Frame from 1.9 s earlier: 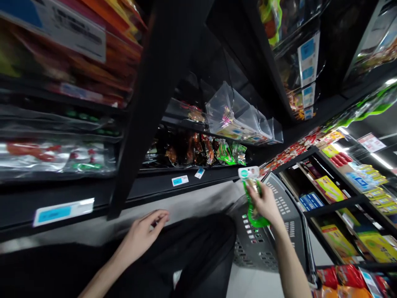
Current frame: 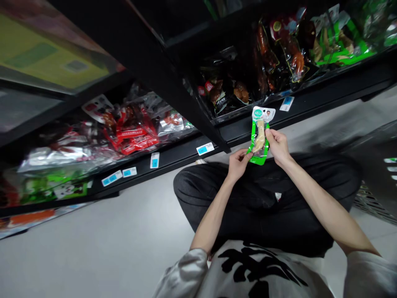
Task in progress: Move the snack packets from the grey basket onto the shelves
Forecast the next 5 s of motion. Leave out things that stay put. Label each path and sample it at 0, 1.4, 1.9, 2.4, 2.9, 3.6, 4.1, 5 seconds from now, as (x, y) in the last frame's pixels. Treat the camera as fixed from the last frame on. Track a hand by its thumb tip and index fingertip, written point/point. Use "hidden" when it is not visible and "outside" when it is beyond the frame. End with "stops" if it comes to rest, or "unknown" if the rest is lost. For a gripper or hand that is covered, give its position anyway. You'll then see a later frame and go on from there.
green chicken-foot snack packet: (260, 137) (256, 138) (245, 145) (248, 147) (249, 147) (252, 147) (242, 148) (378, 61)
left hand: (253, 153)/(253, 151) (264, 165)/(256, 142) (247, 149)/(241, 142) (243, 148)/(242, 143) (244, 148)/(244, 141) (258, 157)/(252, 143) (246, 150)/(241, 143) (249, 154)/(256, 154)
right hand: (266, 129)/(265, 141) (259, 134)/(260, 138) (249, 148)/(250, 143) (250, 148)/(254, 140) (251, 147)/(255, 140) (250, 146)/(254, 146) (249, 149)/(252, 148) (370, 69)/(373, 69)

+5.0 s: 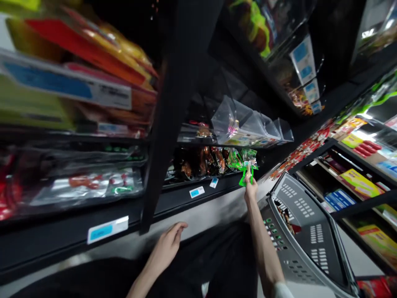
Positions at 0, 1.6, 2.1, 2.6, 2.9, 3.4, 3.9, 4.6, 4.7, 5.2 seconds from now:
green chicken-foot snack packet: (248, 171) (234, 157) stops
red and black meat snack packet: hidden hidden hidden hidden (298, 198) (239, 207) (201, 212) (196, 210) (195, 212) (200, 213)
right hand: (246, 175)/(247, 174) (328, 260)/(318, 256) unknown

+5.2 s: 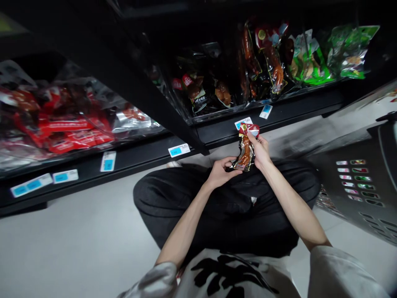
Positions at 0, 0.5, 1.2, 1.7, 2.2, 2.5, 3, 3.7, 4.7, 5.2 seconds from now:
red and black meat snack packet: (246, 148) (247, 148) (248, 147) (246, 147) (242, 144) (242, 142) (240, 144) (239, 144) (236, 141) (235, 141)
left hand: (244, 173)/(240, 159) (243, 178)/(240, 154) (244, 171)/(244, 171) (243, 168)/(243, 171) (238, 164)/(238, 165) (234, 165)/(241, 157) (239, 172)/(245, 171) (232, 167)/(242, 153) (232, 159)/(234, 149) (231, 160)/(234, 148)

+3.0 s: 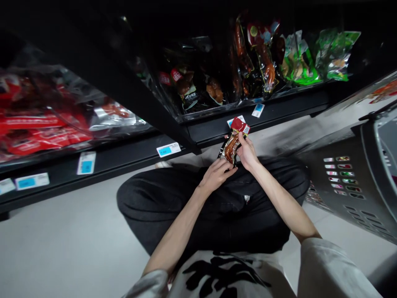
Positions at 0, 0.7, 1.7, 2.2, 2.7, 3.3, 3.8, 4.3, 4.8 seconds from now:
red and black meat snack packet: (233, 142) (232, 143) (229, 140) (228, 140) (242, 143) (258, 147) (268, 84) (259, 57) (263, 67)
left hand: (232, 171)/(238, 170) (224, 166)/(234, 151) (225, 158)/(226, 148) (224, 159)/(226, 147) unknown
right hand: (241, 131)/(233, 134) (235, 134)/(232, 134) outside unknown

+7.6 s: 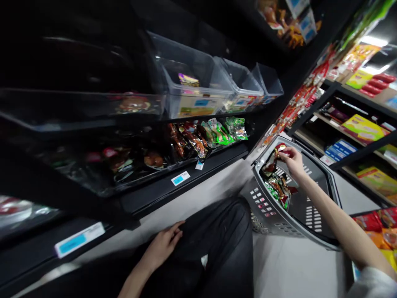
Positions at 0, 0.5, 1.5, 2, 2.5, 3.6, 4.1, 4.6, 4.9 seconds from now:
red and black meat snack packet: (274, 161) (227, 191) (164, 216) (169, 212) (179, 199) (171, 207) (170, 208) (169, 207) (173, 204)
left hand: (181, 230)/(186, 223) (178, 224)/(189, 217) (170, 215)/(170, 210) (180, 231)/(173, 206) (176, 223)/(171, 211) (178, 227)/(173, 223) (178, 226)/(176, 218) (178, 226)/(175, 216) (176, 222)/(172, 219)
right hand: (279, 153)/(284, 152) (237, 174)/(244, 163) (170, 210)/(173, 205) (166, 209)/(170, 209) (184, 191)/(182, 196) (170, 201)/(170, 204) (167, 205)/(170, 207) (167, 205)/(170, 207) (172, 200)/(174, 201)

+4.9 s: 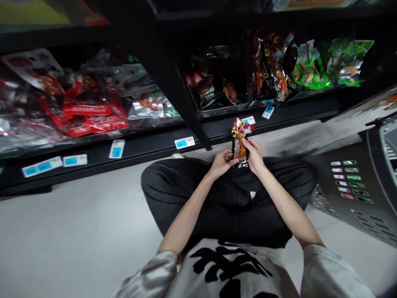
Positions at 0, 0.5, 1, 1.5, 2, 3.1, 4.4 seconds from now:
left hand: (240, 160)/(237, 155) (236, 158)/(240, 156) (242, 169)/(251, 167) (241, 168)/(252, 166) (241, 168)/(251, 167) (241, 167)/(252, 164) (235, 151)/(234, 149)
right hand: (243, 139)/(242, 141) (250, 136)/(242, 133) (257, 133)/(236, 139) (256, 133)/(235, 141) (256, 132)/(235, 142) (254, 133)/(237, 141) (247, 138)/(240, 146)

